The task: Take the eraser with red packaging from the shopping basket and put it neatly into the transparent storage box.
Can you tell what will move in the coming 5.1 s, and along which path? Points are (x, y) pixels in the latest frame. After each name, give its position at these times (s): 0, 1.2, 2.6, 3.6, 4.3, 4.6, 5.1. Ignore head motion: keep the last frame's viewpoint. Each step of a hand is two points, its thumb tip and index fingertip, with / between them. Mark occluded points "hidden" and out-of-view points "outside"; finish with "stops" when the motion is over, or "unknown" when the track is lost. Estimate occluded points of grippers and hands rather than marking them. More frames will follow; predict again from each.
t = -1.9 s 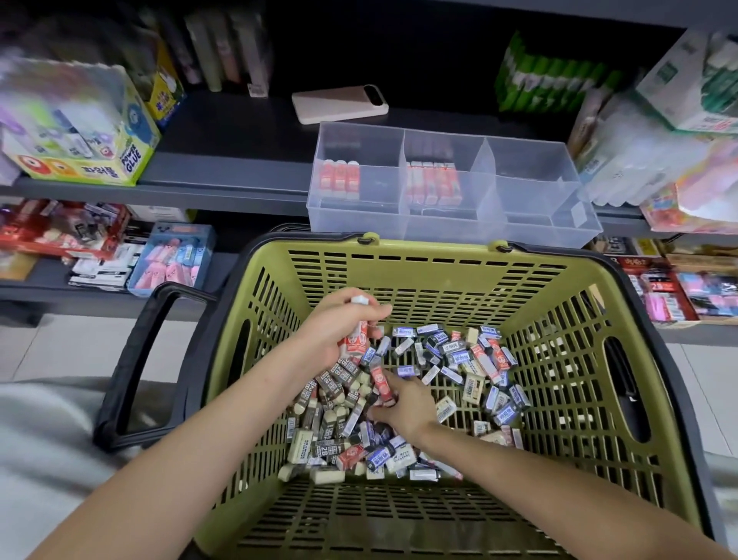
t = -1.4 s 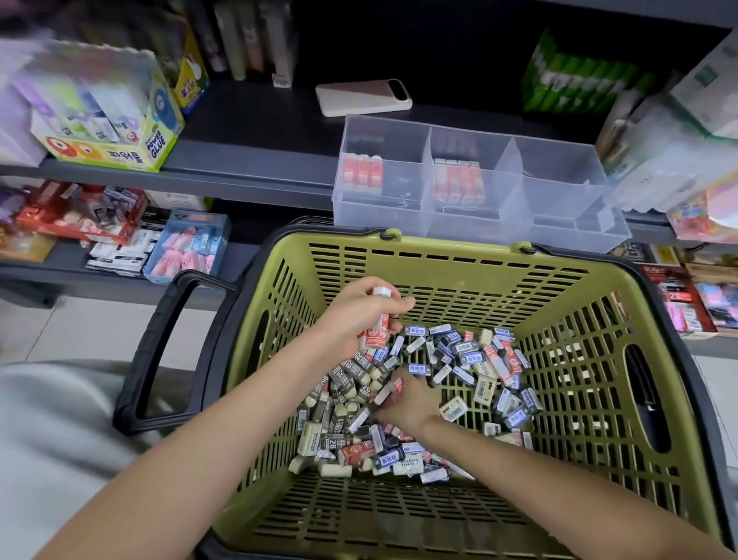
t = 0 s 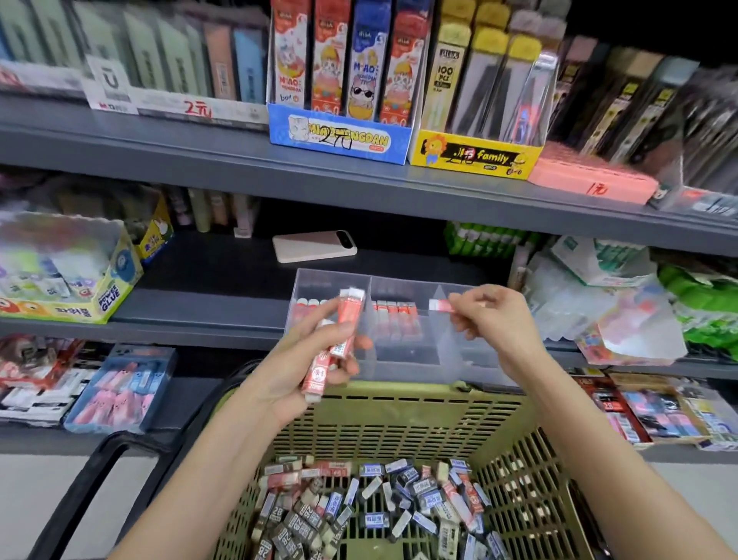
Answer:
bunch of red-sleeved erasers: (332, 344) (321, 342) (388, 287) (430, 310) (420, 291) (390, 281) (366, 291)
red-sleeved eraser with barcode: hidden hidden hidden (481, 306) (460, 294) (447, 294) (436, 314)
left hand: (360, 333)/(358, 303) (348, 321)/(347, 301) (411, 260)/(399, 275) (467, 306)/(437, 308) (448, 271)/(449, 270) (400, 243)/(400, 245) (371, 260)/(373, 251)
right hand: (445, 292)/(453, 311) (361, 298)/(354, 304) (424, 293)/(429, 287) (488, 290)/(502, 291) (452, 300)/(469, 302) (444, 297)/(450, 287) (437, 294)/(441, 293)

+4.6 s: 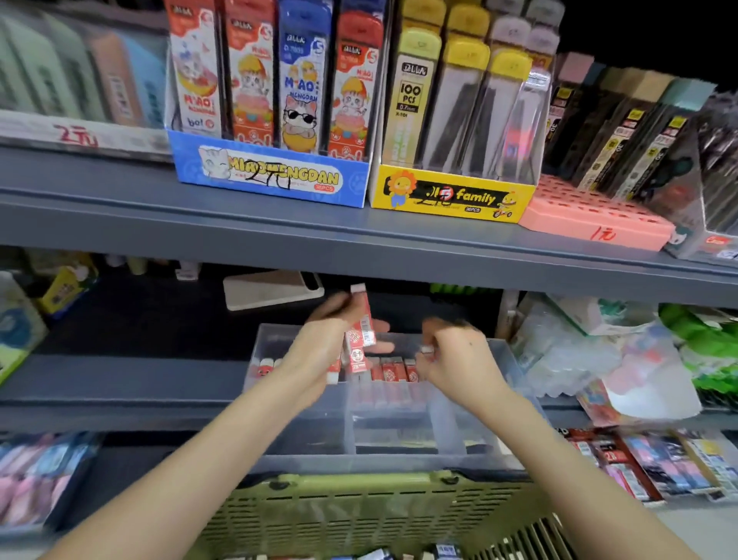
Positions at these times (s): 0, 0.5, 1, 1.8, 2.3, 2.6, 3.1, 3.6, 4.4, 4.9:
bunch of red-sleeved erasers: (356, 339) (325, 356) (327, 361) (298, 400) (290, 399) (293, 401) (293, 409) (274, 448) (254, 447) hidden
red-sleeved eraser with barcode: (427, 351) (415, 370) (421, 370) (408, 370) (410, 373) (409, 370) hidden hidden hidden hidden
red-sleeved white eraser: hidden hidden hidden hidden hidden hidden (311, 392) (388, 357) (381, 379) hidden
left hand: (368, 294)/(369, 294) (331, 317)/(334, 306) (342, 317)/(350, 322) (316, 367)/(329, 354) (305, 358)/(307, 351) (307, 360)/(309, 356) (311, 360)/(316, 353) (285, 384)/(311, 372) (252, 374)/(282, 375) (163, 366)/(166, 365)
right hand: (424, 354)/(429, 345) (416, 346)/(420, 343) (407, 336)/(408, 330) (397, 343)/(410, 345) (393, 357)/(400, 349) (392, 358)/(397, 357) (304, 389)/(318, 390) (388, 355)/(417, 366) (239, 451)/(270, 459) (320, 357)/(319, 340)

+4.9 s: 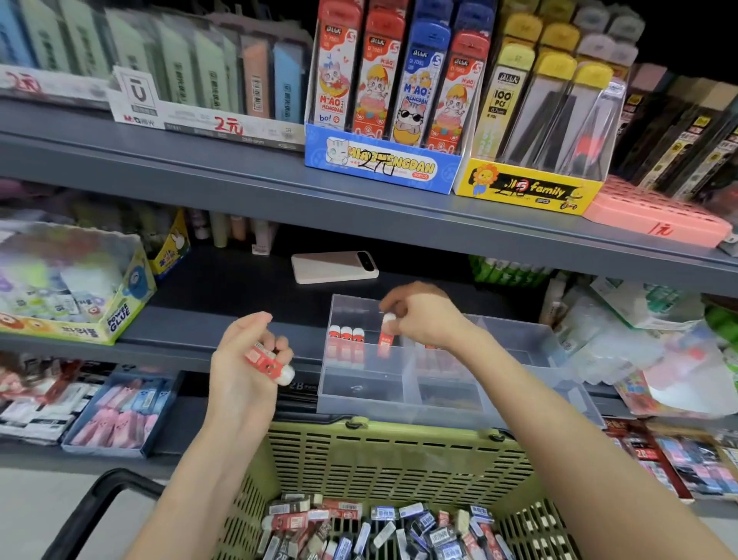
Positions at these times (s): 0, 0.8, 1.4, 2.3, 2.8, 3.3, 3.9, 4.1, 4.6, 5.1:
red-sleeved rounded eraser: (386, 334) (373, 346) stops
red-sleeved rounded eraser: (269, 365) (276, 349) (285, 346) (392, 334) (392, 349) stops
bunch of red-sleeved erasers: hidden hidden hidden hidden hidden hidden (346, 525) (339, 506) (251, 471) (257, 484)
left hand: (267, 319)/(270, 318) (258, 315)/(280, 323) (279, 323)/(290, 308) (357, 359)/(339, 323) (355, 358)/(341, 324) (330, 372)/(321, 349) (273, 447)/(281, 439) (318, 471)/(320, 458) (254, 439)/(270, 424) (268, 450)/(284, 440)
right hand: (385, 326)/(383, 313) (366, 326)/(365, 312) (372, 310)/(367, 316) (389, 317)/(389, 313) (392, 322)/(396, 330) (400, 517)/(403, 513) (345, 531)/(365, 529) (339, 510)/(338, 523) (286, 512)/(316, 505) (317, 537)/(331, 527)

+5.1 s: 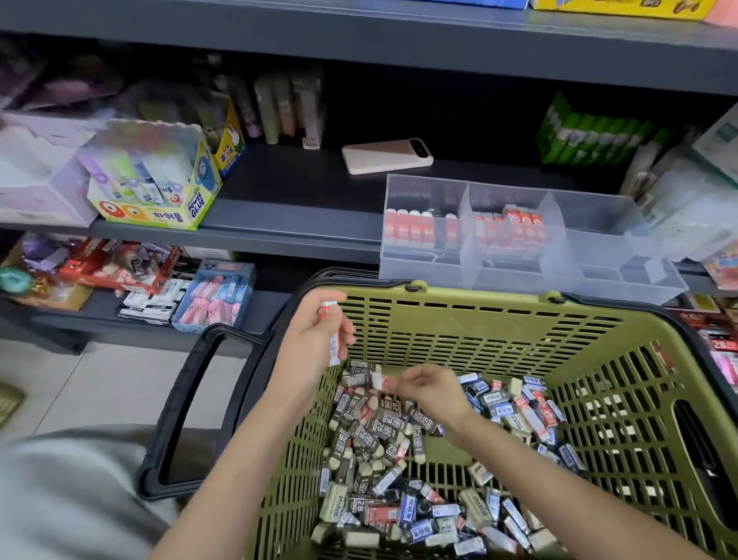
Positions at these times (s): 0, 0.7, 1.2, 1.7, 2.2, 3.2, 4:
bunch of red-sleeved erasers: (331, 333) (322, 343) (334, 348) (397, 381) (402, 376) (377, 367) (386, 370)
red-sleeved rounded eraser: hidden hidden hidden hidden (422, 451) (415, 447) (429, 366)
left hand: (337, 307)/(351, 298) (348, 332)/(341, 306) (374, 334)/(367, 315) (444, 375)/(428, 362) (423, 362)/(434, 353) (408, 356)/(408, 337) (431, 363)/(415, 341)
right hand: (383, 386)/(395, 382) (367, 414)/(350, 389) (398, 439)/(402, 429) (393, 391)/(397, 392) (425, 367)/(419, 371) (422, 469)/(422, 437) (427, 366)/(411, 364)

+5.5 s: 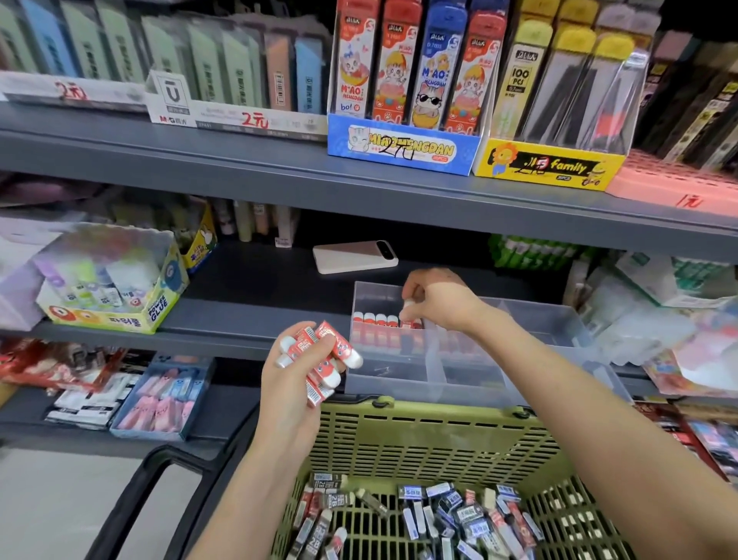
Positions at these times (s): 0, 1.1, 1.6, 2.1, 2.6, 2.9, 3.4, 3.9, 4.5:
bunch of red-sleeved erasers: (316, 360) (314, 364) (297, 356) (299, 357) (299, 367) (301, 361) (297, 355) (310, 363) (307, 362)
red-sleeved rounded eraser: (339, 345) (355, 331) (359, 319) stops
red-sleeved rounded eraser: hidden hidden hidden (313, 346) (389, 293) (379, 313) hidden hidden (370, 321)
red-sleeved rounded eraser: hidden hidden hidden hidden hidden hidden hidden (360, 295) (388, 319)
left hand: (334, 340)/(325, 326) (335, 336)/(326, 324) (289, 318)/(304, 319) (290, 320)/(306, 312) (296, 319)/(305, 321) (283, 313)/(308, 321) (284, 316)/(297, 321) (301, 319)/(312, 315) (315, 335)/(326, 317)
right hand: (398, 317)/(403, 299) (372, 328)/(368, 334) (370, 310)/(374, 317) (312, 349)/(322, 351) (397, 284)/(396, 280) (378, 304)/(382, 307) (336, 301)/(353, 331) (373, 301)/(380, 304) (392, 310)/(392, 313)

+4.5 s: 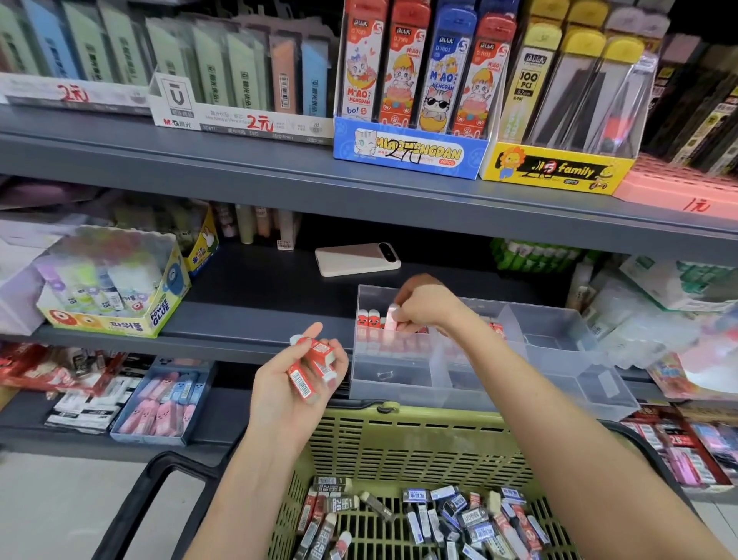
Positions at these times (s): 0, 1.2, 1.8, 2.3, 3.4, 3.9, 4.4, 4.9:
bunch of red-sleeved erasers: (311, 367) (311, 371) (318, 366) (330, 374) hidden hidden hidden hidden
red-sleeved rounded eraser: hidden (412, 311) (398, 326) (400, 327) (400, 327) hidden hidden hidden
red-sleeved rounded eraser: hidden hidden hidden hidden (346, 332) (429, 322) (469, 319) (425, 315)
left hand: (320, 340)/(330, 321) (315, 332)/(318, 323) (311, 331)/(320, 326) (338, 336)/(347, 329) (338, 313)/(338, 305) (392, 327)/(394, 322) (415, 339)/(415, 325) (413, 355)/(412, 328)
right hand: (395, 313)/(396, 316) (407, 298)/(413, 286) (397, 308)/(397, 310) (341, 361)/(344, 374) (434, 300)/(441, 322) (445, 320)/(444, 319) (472, 302)/(451, 317) (418, 317)/(425, 315)

